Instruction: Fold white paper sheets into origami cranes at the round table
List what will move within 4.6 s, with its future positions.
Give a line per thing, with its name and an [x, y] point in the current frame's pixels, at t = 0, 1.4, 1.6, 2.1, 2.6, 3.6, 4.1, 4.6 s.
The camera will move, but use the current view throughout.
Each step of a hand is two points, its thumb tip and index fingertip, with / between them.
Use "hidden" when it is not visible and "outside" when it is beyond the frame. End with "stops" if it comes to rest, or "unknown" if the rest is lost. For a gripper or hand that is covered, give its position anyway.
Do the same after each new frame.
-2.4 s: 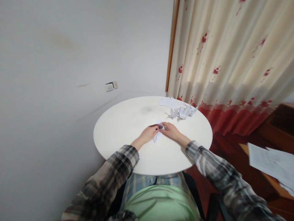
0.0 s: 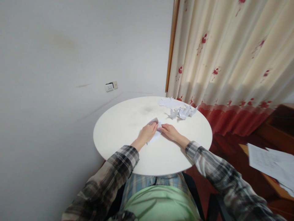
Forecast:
partly folded white origami paper: [156, 131] [154, 134] [154, 134] [154, 134] [155, 134] [161, 128] stops
left hand: [157, 125]/[157, 128] [157, 122]/[155, 121] [158, 123]/[154, 117] [160, 126]/[159, 127] [160, 127]/[158, 129] [160, 131]/[162, 130] [160, 133]/[163, 131] [159, 133]/[163, 131]
right hand: [159, 128]/[160, 131] [159, 130]/[161, 134] [159, 130]/[161, 133] [160, 130]/[160, 131] [159, 129]/[161, 134] [165, 128]/[165, 128] stops

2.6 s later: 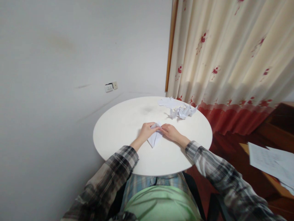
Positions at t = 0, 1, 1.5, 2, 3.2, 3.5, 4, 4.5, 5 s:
partly folded white origami paper: [155, 134] [161, 128] stops
left hand: [160, 127]/[158, 129] [160, 130]/[162, 130] [160, 133]/[163, 131] [159, 133]/[163, 131] [158, 135]/[165, 133] [156, 134]/[164, 135] unknown
right hand: [159, 129]/[161, 133] [164, 128]/[165, 128] [166, 127]/[165, 128] [166, 127]/[165, 128] [166, 127]/[165, 127] [168, 126]/[167, 126] stops

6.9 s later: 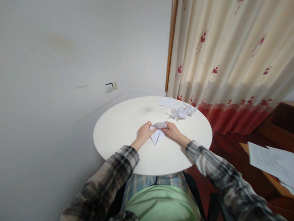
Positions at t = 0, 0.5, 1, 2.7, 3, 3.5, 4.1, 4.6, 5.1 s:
partly folded white origami paper: [157, 131] [157, 129] [155, 126] [157, 124] [159, 122] [160, 121] [160, 122] [160, 122] [158, 125]
right hand: [163, 129]/[163, 129] [160, 129]/[162, 126] [160, 132]/[158, 132] [160, 133]/[156, 133] [162, 130]/[158, 130] stops

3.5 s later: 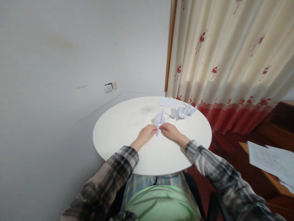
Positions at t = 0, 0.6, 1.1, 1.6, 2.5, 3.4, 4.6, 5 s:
partly folded white origami paper: [159, 122] [160, 122] [159, 122] [158, 125] [158, 127] stops
left hand: [157, 131]/[158, 130] [158, 134]/[159, 130] [158, 134]/[158, 131] [156, 133]/[154, 130] [156, 133]/[155, 131] [153, 129]/[152, 128] [160, 137]/[155, 124] [161, 139]/[156, 122]

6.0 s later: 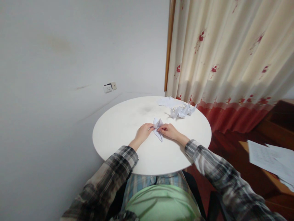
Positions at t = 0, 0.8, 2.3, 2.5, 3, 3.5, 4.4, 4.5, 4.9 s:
partly folded white origami paper: [157, 128] [157, 129] [157, 132] [157, 132] [157, 133] [157, 133] [158, 137] stops
left hand: [154, 128]/[156, 127] [155, 128]/[155, 129] [154, 130]/[157, 128] [154, 130]/[157, 130] [154, 130]/[157, 130] [153, 130]/[156, 129] [156, 133]/[160, 133] stops
right hand: [160, 130]/[157, 131] [160, 131]/[157, 132] [162, 128]/[158, 124] [162, 128]/[158, 127] [163, 129]/[159, 129] [162, 129]/[158, 128] [156, 135]/[153, 126] [156, 134]/[152, 126] [158, 132]/[152, 127]

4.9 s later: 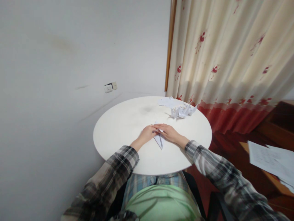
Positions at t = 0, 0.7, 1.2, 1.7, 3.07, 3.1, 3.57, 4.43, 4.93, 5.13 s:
partly folded white origami paper: [158, 136] [157, 135] [157, 134] [158, 134] [157, 130] stops
left hand: [158, 133]/[159, 133] [156, 130]/[157, 130] [156, 130]/[157, 130] [156, 131]/[157, 130] [154, 129]/[155, 123] [154, 129]/[155, 123] [154, 129]/[156, 130] [157, 131]/[160, 131] unknown
right hand: [158, 132]/[152, 127] [159, 131]/[153, 127] [159, 130]/[153, 127] [160, 129]/[154, 127] [162, 129]/[160, 121] [162, 129]/[160, 121] [162, 129]/[159, 128] stops

